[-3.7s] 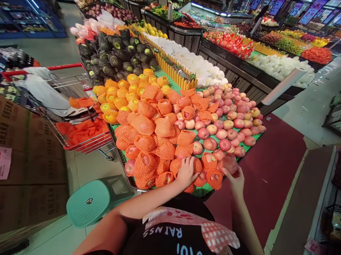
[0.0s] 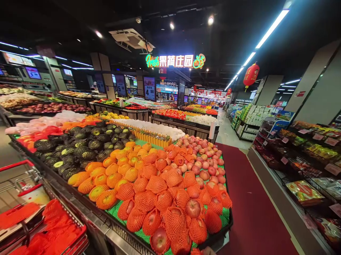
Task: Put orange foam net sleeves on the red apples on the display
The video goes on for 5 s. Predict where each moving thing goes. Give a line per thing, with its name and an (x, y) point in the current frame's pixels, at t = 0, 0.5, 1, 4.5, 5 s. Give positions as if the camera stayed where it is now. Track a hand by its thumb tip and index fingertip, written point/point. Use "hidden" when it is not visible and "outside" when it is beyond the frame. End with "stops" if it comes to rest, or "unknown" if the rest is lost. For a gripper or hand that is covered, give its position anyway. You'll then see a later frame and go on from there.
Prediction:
red apple: hidden hidden hidden (215, 214) (211, 207)
orange foam net sleeve: hidden hidden (238, 239) (213, 222) (211, 206)

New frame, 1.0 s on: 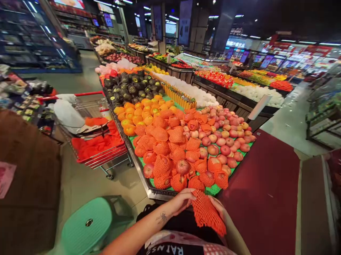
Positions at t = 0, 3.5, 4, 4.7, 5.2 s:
red apple: hidden (195, 182) (197, 175) (181, 166) (183, 167)
orange foam net sleeve: (206, 212) (189, 185) (196, 174) (181, 166) (183, 167)

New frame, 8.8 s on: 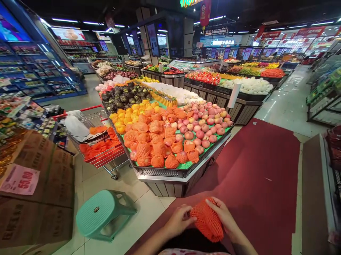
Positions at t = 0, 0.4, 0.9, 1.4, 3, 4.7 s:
orange foam net sleeve: (207, 220) (249, 199) (230, 166) (218, 145) hidden (213, 128)
red apple: hidden (203, 147) (201, 148) (201, 148) (210, 121) (210, 128)
left hand: (198, 218)/(195, 219) (217, 178)/(218, 173) (202, 154)/(201, 147) (199, 157)/(202, 149) (213, 128)/(207, 125) (204, 126)/(203, 134)
right hand: (205, 201)/(205, 204) (246, 187)/(243, 189) unknown

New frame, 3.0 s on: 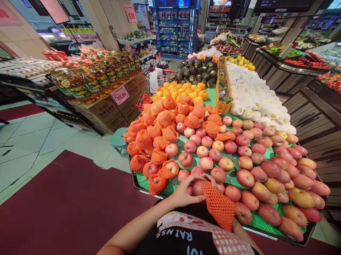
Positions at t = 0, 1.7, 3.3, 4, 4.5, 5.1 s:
orange foam net sleeve: hidden (202, 199) (204, 185) (209, 183) (208, 190) (183, 181)
red apple: (199, 188) (194, 193) (202, 187) (207, 185) (206, 192) (182, 183)
left hand: (205, 199)/(206, 181) (199, 177)/(191, 182) (188, 177)/(200, 177) (201, 189)/(197, 185) (200, 185)/(194, 182) (185, 197)/(182, 169)

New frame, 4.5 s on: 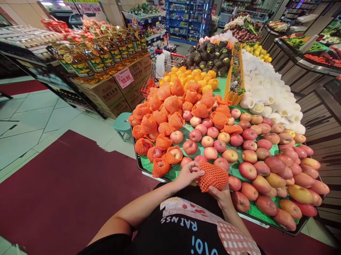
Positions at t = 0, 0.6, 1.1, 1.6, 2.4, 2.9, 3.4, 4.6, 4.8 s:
orange foam net sleeve: (213, 177) (188, 166) (167, 157) (175, 168) (182, 173) hidden hidden hidden hidden
red apple: (213, 177) (190, 166) (169, 157) (175, 168) (182, 173) hidden hidden hidden hidden
red apple: (186, 163) (186, 164) (186, 164) (189, 161) (211, 164) (206, 165) (201, 172) (196, 177) (196, 177)
orange foam net sleeve: (232, 129) (232, 129) (232, 129) (232, 129) (232, 129) (232, 129) (233, 128) (211, 167) (213, 170)
left hand: (206, 172)/(198, 168) (189, 181)/(188, 155) (172, 167)/(160, 147) (174, 179)/(176, 159) (182, 183)/(186, 164) (203, 182)/(203, 154) (200, 186)/(203, 165) (202, 167)/(215, 153) (206, 169)/(212, 159)

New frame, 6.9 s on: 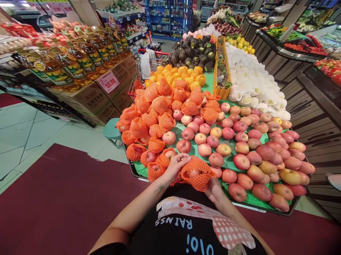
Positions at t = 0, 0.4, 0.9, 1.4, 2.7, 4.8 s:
red apple: (196, 174) (193, 170) (191, 173) (196, 172) (162, 119) (163, 120)
orange foam net sleeve: (197, 174) (194, 171) (190, 173) (195, 172) (162, 118) (163, 120)
orange foam net sleeve: hidden hidden hidden hidden (177, 124) (200, 174)
left hand: (193, 158)/(190, 160) (194, 187)/(190, 154) (196, 188)/(189, 161) (199, 189)/(195, 164) (169, 129)/(166, 117) (191, 159)/(189, 162)

